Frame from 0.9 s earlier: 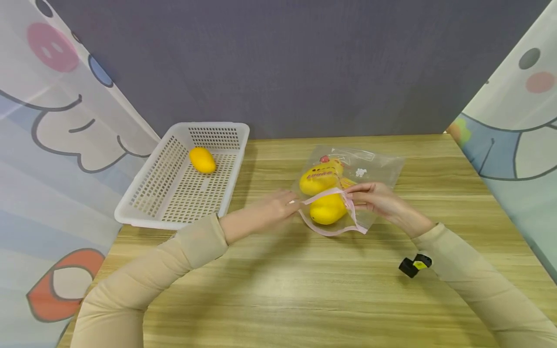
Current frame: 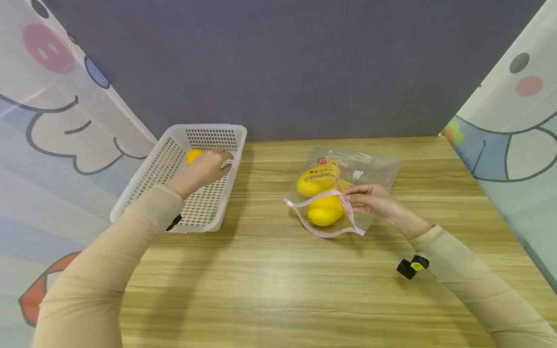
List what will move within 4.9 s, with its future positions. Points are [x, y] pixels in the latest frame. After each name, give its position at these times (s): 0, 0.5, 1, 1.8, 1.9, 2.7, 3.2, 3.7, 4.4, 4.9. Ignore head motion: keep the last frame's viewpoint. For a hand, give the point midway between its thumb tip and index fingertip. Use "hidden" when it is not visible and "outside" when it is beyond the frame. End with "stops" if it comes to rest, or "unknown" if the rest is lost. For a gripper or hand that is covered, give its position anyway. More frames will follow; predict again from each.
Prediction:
left hand: [227, 162] [209, 152] [199, 151] [198, 153] [199, 153] [201, 157] [200, 159] [196, 158] [194, 155] [192, 148]

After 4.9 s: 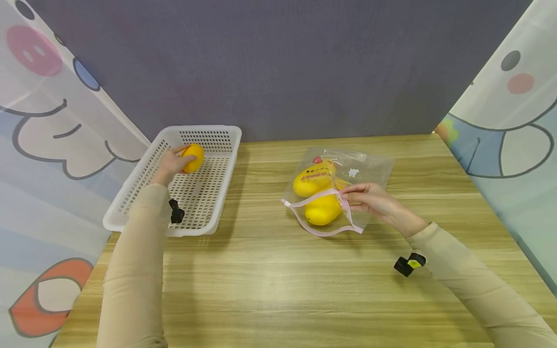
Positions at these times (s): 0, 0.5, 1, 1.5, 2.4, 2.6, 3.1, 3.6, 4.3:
orange-yellow mango: [192, 158] [195, 155] [211, 154] [235, 170] [272, 215] [280, 223] [292, 231] [299, 233] [310, 229]
left hand: [186, 150] [188, 146] [206, 147] [230, 164] [270, 218] [278, 228] [293, 238] [302, 240] [314, 241]

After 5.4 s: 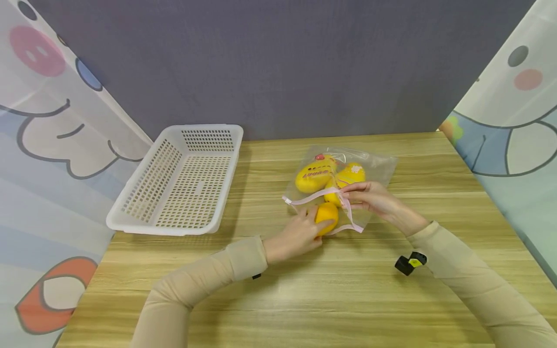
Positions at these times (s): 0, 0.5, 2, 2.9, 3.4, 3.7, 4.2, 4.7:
orange-yellow mango: [326, 217] [330, 213] [327, 203] stops
yellow mango: [340, 189] [348, 180] stops
left hand: [329, 232] [332, 228] [328, 215] [302, 205] [294, 206] [293, 206] [292, 211] [291, 216]
right hand: [345, 194] [345, 195] [349, 193] [353, 195] [357, 199] [359, 203] [363, 215] [359, 222]

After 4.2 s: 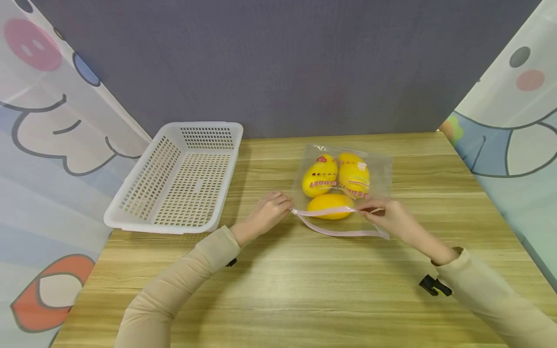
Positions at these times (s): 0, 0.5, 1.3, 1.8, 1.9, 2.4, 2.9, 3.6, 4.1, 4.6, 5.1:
left hand: [292, 211] [291, 216] [293, 219] [294, 219] [294, 220] [294, 219] [294, 220] [295, 220] [291, 217] [286, 217] [281, 218]
right hand: [363, 215] [360, 222] [328, 218] [314, 221] [313, 221] [305, 221] [301, 221] [303, 222] [312, 225] [323, 227] [329, 230]

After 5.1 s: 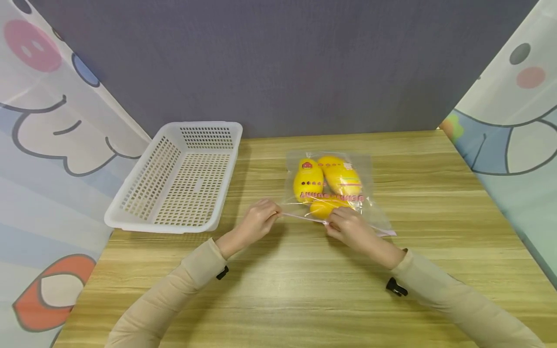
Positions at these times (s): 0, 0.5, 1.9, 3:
clear plastic zip bag with pink seal: [332, 190] [330, 190] [316, 190] [314, 189]
orange-yellow mango: [332, 208] [331, 208] [318, 209] [315, 209]
yellow mango: [345, 181] [342, 180] [330, 180] [328, 181]
left hand: [280, 217] [276, 218] [259, 219] [254, 223]
right hand: [329, 229] [334, 231] [363, 232] [374, 237]

